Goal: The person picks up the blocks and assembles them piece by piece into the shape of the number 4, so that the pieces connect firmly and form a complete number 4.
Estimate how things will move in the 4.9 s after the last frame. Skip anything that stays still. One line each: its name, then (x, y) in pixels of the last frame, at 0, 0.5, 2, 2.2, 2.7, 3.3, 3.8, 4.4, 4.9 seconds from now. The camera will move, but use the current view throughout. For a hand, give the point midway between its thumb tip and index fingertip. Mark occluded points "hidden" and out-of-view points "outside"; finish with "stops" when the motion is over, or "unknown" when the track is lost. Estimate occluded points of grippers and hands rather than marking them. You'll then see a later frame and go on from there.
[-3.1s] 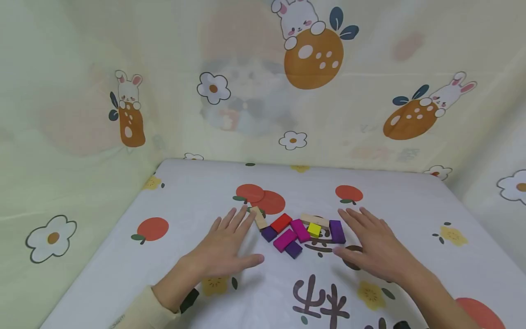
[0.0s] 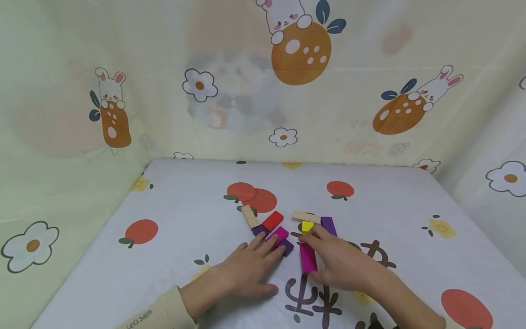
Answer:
magenta rectangular block: (308, 258) (306, 276) stops
purple rectangular block: (329, 227) (329, 227) (326, 230) (327, 228) (327, 229) (308, 237) (303, 249) (302, 251) (300, 254)
right hand: (310, 258) (309, 276) (323, 229) (327, 228) (330, 227) (311, 235) (307, 247) (305, 250) (304, 254)

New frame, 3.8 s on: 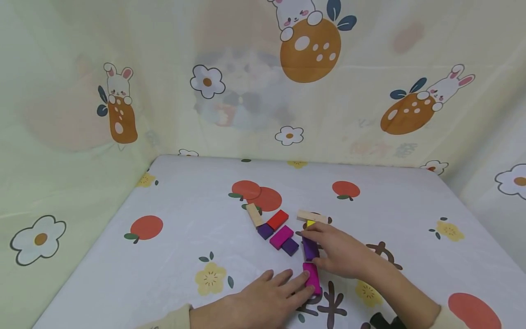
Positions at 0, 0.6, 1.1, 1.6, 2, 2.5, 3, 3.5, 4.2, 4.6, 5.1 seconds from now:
left hand: (315, 313) (316, 314) (315, 313) (316, 311) (315, 309) (319, 304) (320, 291) (321, 293) unknown
right hand: (313, 246) (311, 249) (310, 254) (312, 253) (312, 256) (313, 248) (319, 229) (319, 227) (317, 229) (316, 227) (312, 232)

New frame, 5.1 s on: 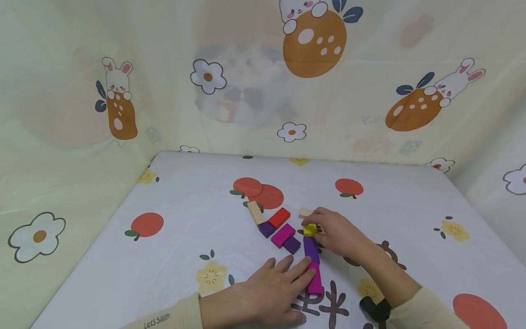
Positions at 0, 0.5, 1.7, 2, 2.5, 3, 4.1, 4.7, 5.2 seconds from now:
magenta rectangular block: (284, 235) (284, 235) (283, 236) (283, 235) (285, 231) (297, 226) (330, 229) stops
right hand: (314, 231) (314, 232) (294, 228) (295, 231) (296, 229) (308, 225) (341, 226) (338, 230) (338, 231)

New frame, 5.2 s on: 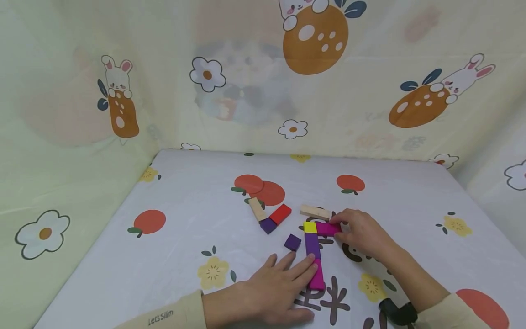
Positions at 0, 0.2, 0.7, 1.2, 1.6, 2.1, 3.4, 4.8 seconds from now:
natural wood rectangular block: (316, 212) (316, 212) (316, 212) (316, 212) (312, 212) (311, 213) (302, 208) (303, 212)
right hand: (338, 229) (338, 229) (337, 229) (326, 213) (319, 207) (317, 210) (305, 207) (302, 213)

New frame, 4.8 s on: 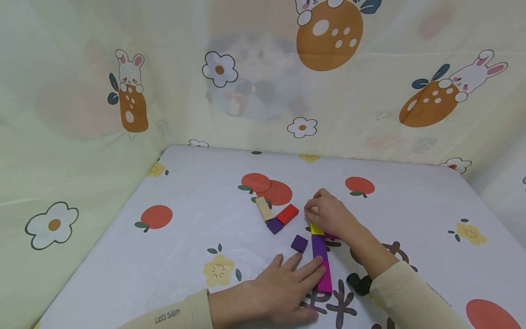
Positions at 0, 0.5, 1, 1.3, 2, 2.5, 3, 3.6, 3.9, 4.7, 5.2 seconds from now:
red rectangular block: (288, 214) (288, 214) (288, 214) (288, 214) (288, 214) (288, 214) (288, 214) (291, 216) (292, 217) (297, 226) (300, 229)
right hand: (312, 212) (317, 213) (325, 234) stops

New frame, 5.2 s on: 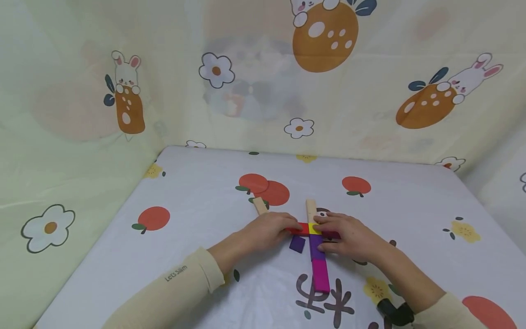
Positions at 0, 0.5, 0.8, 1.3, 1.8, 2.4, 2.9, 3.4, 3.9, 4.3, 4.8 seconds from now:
left hand: (304, 230) (304, 228) (305, 229) (300, 221) (285, 223) (284, 225) (288, 223) stops

